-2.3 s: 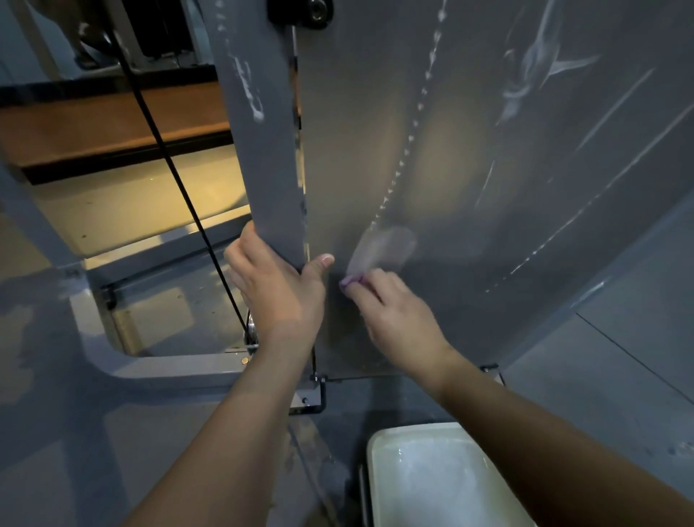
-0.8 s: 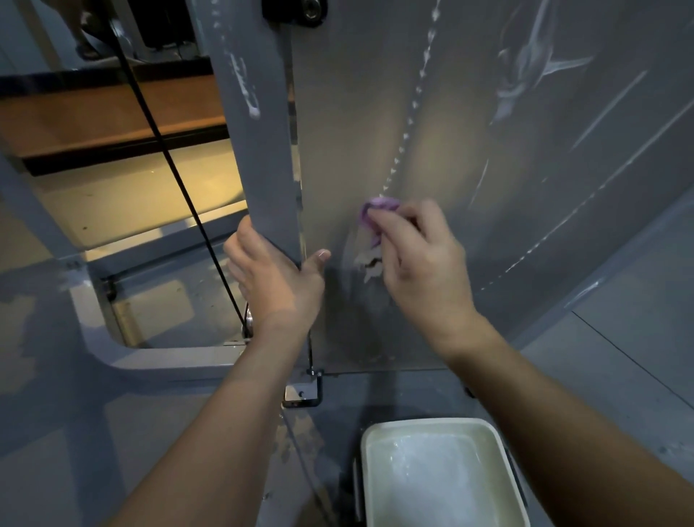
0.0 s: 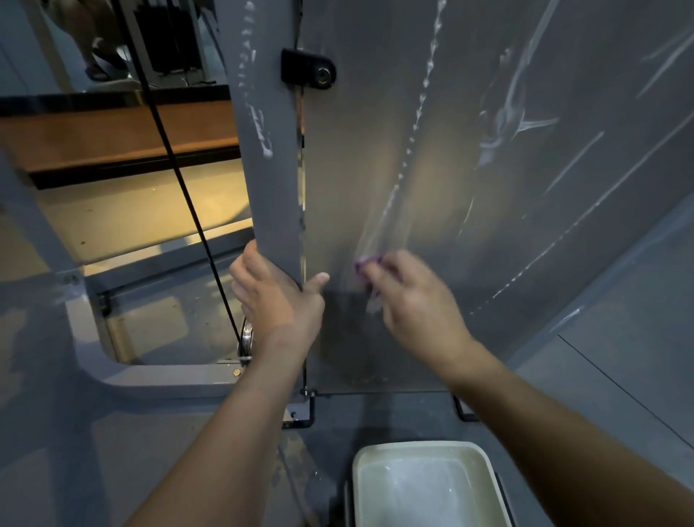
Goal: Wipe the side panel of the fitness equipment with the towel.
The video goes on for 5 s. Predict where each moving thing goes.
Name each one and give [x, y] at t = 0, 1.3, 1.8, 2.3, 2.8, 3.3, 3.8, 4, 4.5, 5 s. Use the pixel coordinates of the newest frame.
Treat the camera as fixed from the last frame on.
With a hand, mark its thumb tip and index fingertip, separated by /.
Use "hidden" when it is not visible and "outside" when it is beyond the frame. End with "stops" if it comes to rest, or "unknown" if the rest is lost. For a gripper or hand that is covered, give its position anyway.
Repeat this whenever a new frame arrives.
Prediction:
small purple towel: [368, 272] [353, 309] [367, 306] [396, 318] [435, 278] [437, 273] [407, 282] [406, 222] [372, 261] [456, 379]
left hand: [322, 271]/[253, 241] [321, 271]/[253, 243] [320, 269]/[250, 242] [321, 270]/[252, 243] [320, 270]/[252, 245] [319, 270]/[250, 244] [318, 268]/[249, 244] [318, 269]/[249, 244] [324, 272]/[256, 248] [413, 356]/[420, 349]
right hand: [378, 278]/[361, 257] [362, 328]/[349, 308] [379, 323]/[363, 303] [400, 326]/[387, 312] [443, 288]/[427, 266] [447, 275]/[430, 259] [418, 285]/[401, 268] [423, 223]/[409, 201] [388, 277]/[366, 251] [465, 363]/[464, 354]

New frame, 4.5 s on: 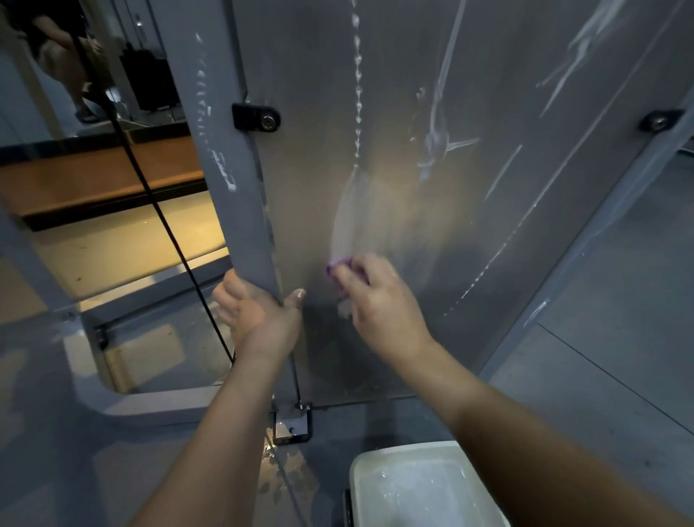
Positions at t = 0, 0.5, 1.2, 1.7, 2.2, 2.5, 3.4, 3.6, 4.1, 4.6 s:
small purple towel: [340, 274] [429, 377] [427, 396] [424, 391] [480, 367] [457, 325] [437, 322] [458, 303] [489, 289] [481, 285]
left hand: [299, 287]/[235, 271] [386, 359]/[392, 352] [412, 389]/[423, 388] [410, 387]/[409, 372] [396, 359]/[392, 341] [382, 348]/[388, 312] [379, 343]/[389, 282] [381, 342]/[391, 282] [386, 319]/[391, 256] [386, 324]/[390, 253]
right hand: [356, 287]/[334, 265] [437, 362]/[435, 353] [448, 377]/[436, 381] [444, 381]/[445, 400] [481, 356]/[486, 374] [458, 326]/[456, 329] [449, 313]/[454, 319] [467, 298]/[469, 306] [487, 284]/[488, 272] [492, 282]/[488, 273]

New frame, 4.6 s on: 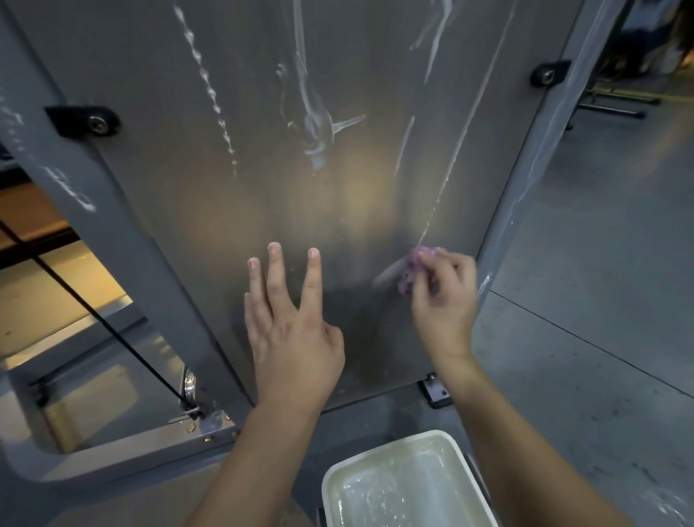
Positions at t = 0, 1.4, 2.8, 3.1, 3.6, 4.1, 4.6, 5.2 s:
small purple towel: [415, 269] [440, 187] [416, 193] [397, 208] [395, 177] [419, 126] [421, 154] [408, 266]
left hand: [319, 329]/[308, 252] [325, 329]/[308, 254] [311, 294]/[280, 217] stops
right hand: [425, 265]/[420, 256] [450, 187]/[443, 175] [422, 183]/[413, 182] [403, 213]/[391, 207] [409, 169]/[392, 161] [444, 117]/[423, 112] [444, 148]/[428, 136] [417, 267]/[407, 258]

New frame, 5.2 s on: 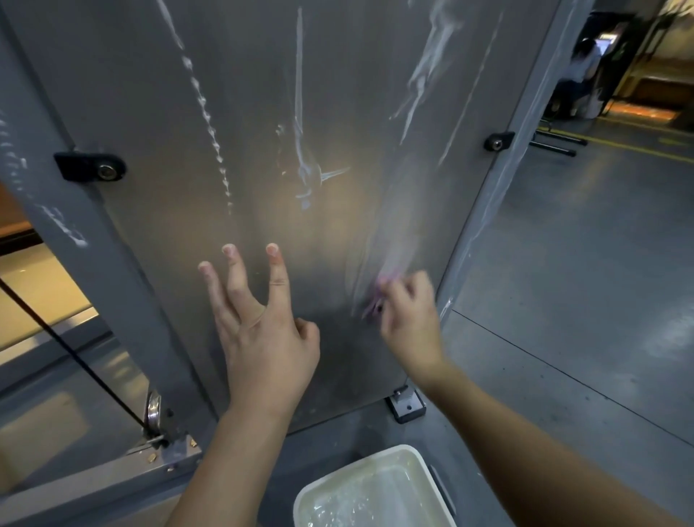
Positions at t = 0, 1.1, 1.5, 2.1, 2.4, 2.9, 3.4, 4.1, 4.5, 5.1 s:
small purple towel: [381, 293] [349, 337] [376, 206] [337, 198] [340, 151] [307, 232] [300, 150] [287, 183] [281, 172] [284, 142]
left hand: [296, 323]/[268, 248] [286, 326]/[270, 244] [285, 326]/[271, 244] [269, 316]/[239, 250] [260, 314]/[213, 240] [266, 317]/[217, 238] [270, 313]/[217, 237] [263, 317]/[214, 235] [243, 308]/[214, 238] [248, 306]/[215, 238]
right hand: [388, 295]/[380, 287] [346, 353]/[337, 340] [391, 211]/[380, 198] [350, 204]/[335, 191] [358, 145]/[348, 137] [315, 229]/[308, 224] [306, 132]/[308, 134] [299, 182]/[285, 179] [295, 162]/[281, 162] [303, 132]/[286, 132]

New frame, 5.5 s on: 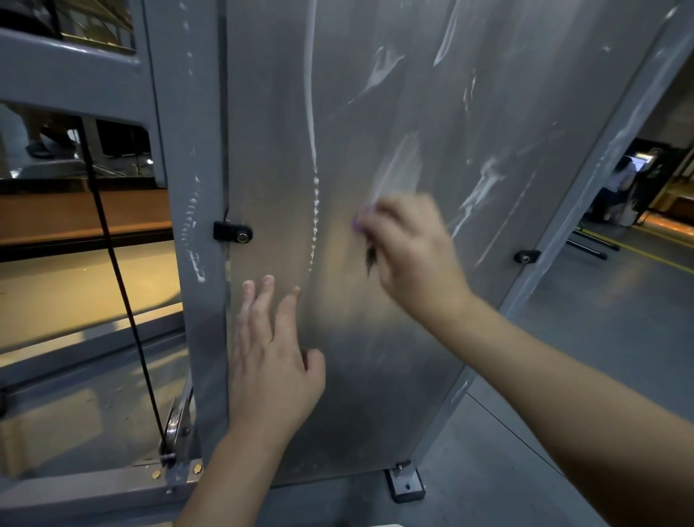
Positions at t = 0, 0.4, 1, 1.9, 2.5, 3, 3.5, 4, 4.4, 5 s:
small purple towel: [364, 227] [382, 167] [346, 266] [334, 204] [306, 267] [301, 242] [296, 235] [306, 233] [308, 257] [303, 122]
left hand: [303, 351]/[291, 293] [310, 352]/[291, 291] [322, 352]/[292, 289] [301, 350]/[294, 288] [291, 353]/[277, 282] [292, 349]/[273, 278] [277, 353]/[267, 286] [272, 362]/[270, 289] [274, 366]/[269, 295] [279, 338]/[279, 293]
right hand: [382, 225]/[367, 221] [398, 169]/[393, 152] [361, 266]/[347, 252] [347, 206]/[331, 189] [319, 271]/[306, 260] [314, 248]/[302, 235] [304, 245]/[296, 239] [316, 234]/[306, 233] [313, 254]/[308, 255] [320, 107]/[304, 111]

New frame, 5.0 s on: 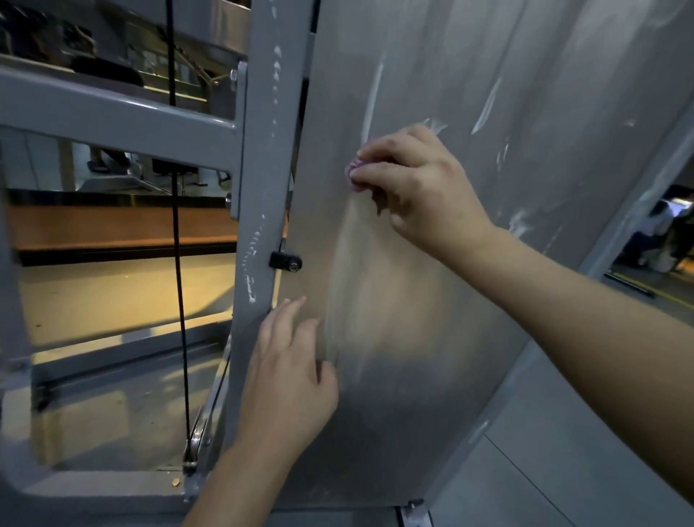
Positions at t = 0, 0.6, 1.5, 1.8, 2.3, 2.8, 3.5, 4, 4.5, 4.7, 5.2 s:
small purple towel: [359, 176] [360, 149] [366, 97] [374, 132] [368, 144] [426, 131] [405, 160] [427, 153] [431, 199] [473, 138] [480, 164]
left hand: [318, 359]/[320, 317] [346, 281]/[342, 200] [324, 306]/[330, 233] [328, 316]/[326, 245] [334, 312]/[327, 239] [347, 284]/[353, 206] [361, 283]/[355, 192] [361, 284]/[356, 192] [358, 285]/[356, 194] [350, 280]/[354, 196] [392, 285]/[381, 194]
right hand: [374, 165]/[361, 168] [374, 149]/[358, 155] [380, 98]/[364, 104] [393, 125]/[374, 139] [382, 137]/[368, 150] [440, 124]/[424, 132] [416, 159]/[402, 159] [439, 156]/[425, 150] [445, 199]/[431, 196] [485, 143]/[466, 137] [488, 169]/[474, 163]

